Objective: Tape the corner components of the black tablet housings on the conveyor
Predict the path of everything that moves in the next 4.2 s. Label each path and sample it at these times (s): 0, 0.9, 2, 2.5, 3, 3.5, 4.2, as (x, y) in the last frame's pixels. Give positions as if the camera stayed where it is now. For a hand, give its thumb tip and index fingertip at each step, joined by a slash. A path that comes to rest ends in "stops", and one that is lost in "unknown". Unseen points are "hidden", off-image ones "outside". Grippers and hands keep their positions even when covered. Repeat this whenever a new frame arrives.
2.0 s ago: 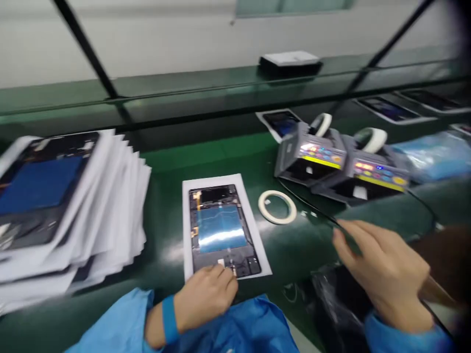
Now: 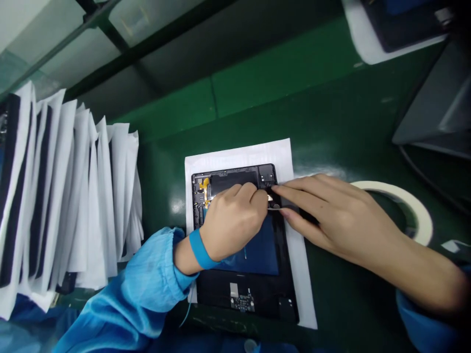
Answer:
right hand: (285, 207)/(274, 192) (275, 211)/(268, 191) (278, 217)/(271, 201) (278, 216)/(270, 200) (276, 216)/(269, 197) (277, 215)/(268, 200) (275, 194)/(275, 184)

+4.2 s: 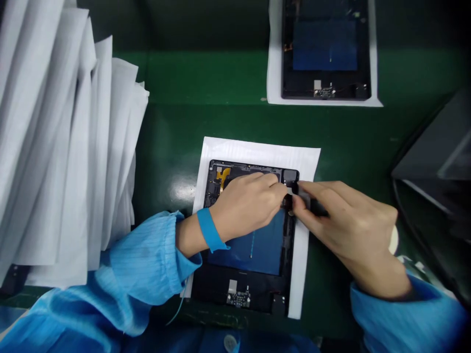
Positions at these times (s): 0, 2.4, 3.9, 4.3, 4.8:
black tablet housing on white sheet: (325, 41) (325, 41) (325, 41) (325, 41) (186, 63)
small white tape piece: (290, 191) (280, 197) stops
white tape strip: hidden (307, 242) (221, 176) (225, 174) (221, 178)
left hand: (280, 196)/(274, 200) (220, 207)/(218, 181) (222, 204)/(216, 187) (221, 205)/(219, 180) (218, 205)/(217, 189)
right hand: (295, 196)/(299, 186) (299, 238)/(295, 231) (222, 179)/(222, 172) (234, 192)/(223, 182) (209, 109)/(212, 98)

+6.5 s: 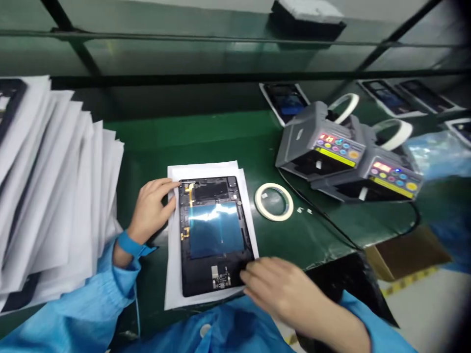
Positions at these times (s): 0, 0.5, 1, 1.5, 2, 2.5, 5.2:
white tape strip: (364, 193) (367, 192) (300, 191) (236, 189) (236, 185) (187, 185) hidden
small white tape piece: (319, 165) (319, 165) (319, 165) hidden hidden hidden (251, 196)
left hand: (175, 194)/(180, 184) (177, 189)/(178, 192) (190, 198)/(193, 197) (231, 205)/(225, 208) (200, 203)/(193, 193) (198, 202)/(191, 194) (237, 219)/(229, 205)
right hand: (257, 274)/(251, 276) (362, 201)/(363, 187) unknown

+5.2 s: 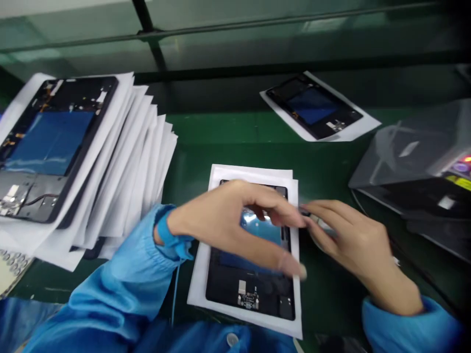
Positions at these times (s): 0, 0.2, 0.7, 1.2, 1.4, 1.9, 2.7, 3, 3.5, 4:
small white tape piece: (303, 211) hidden hidden hidden hidden (291, 199) (288, 200) (285, 200) (285, 201) hidden
left hand: (289, 239)/(280, 219) (281, 217)/(272, 211) (279, 204)/(274, 208) stops
right hand: (308, 222)/(306, 213) (296, 218)/(291, 205) (291, 221)/(286, 205) (287, 220)/(284, 203) (286, 223)/(284, 206) (294, 199)/(294, 191) (292, 206)/(291, 201) (288, 205)/(289, 202) (287, 208)/(287, 206) (289, 209)/(286, 205)

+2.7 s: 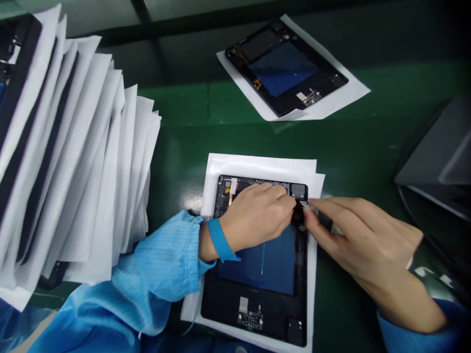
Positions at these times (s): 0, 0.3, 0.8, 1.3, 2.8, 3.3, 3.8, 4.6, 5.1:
black tablet housing on white sheet: (285, 68) (285, 68) (285, 68) (285, 68) (224, 70) (338, 90) (262, 246) (266, 254) (266, 254)
small white tape piece: outside outside outside outside outside outside outside (342, 200) (307, 210)
left hand: (291, 209)/(283, 211) (291, 208)/(283, 212) (292, 209)/(283, 212) (291, 209)/(283, 211) (237, 110)/(241, 108) (271, 147)/(270, 147) (258, 341)/(265, 329) (273, 264)/(262, 266) (299, 205)/(288, 209)
right hand: (307, 210)/(307, 205) (301, 208)/(303, 204) (300, 212)/(301, 210) (302, 214)/(298, 208) (310, 242)/(302, 220) (314, 246)/(304, 227) (412, 249)/(416, 230) (352, 212)/(345, 207) (313, 215)/(306, 202)

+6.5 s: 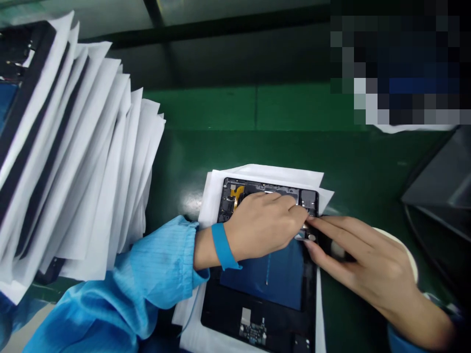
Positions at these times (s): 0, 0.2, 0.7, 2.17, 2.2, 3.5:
right hand: (308, 237)/(305, 221) (312, 238)/(310, 225) (314, 216)/(312, 210) stops

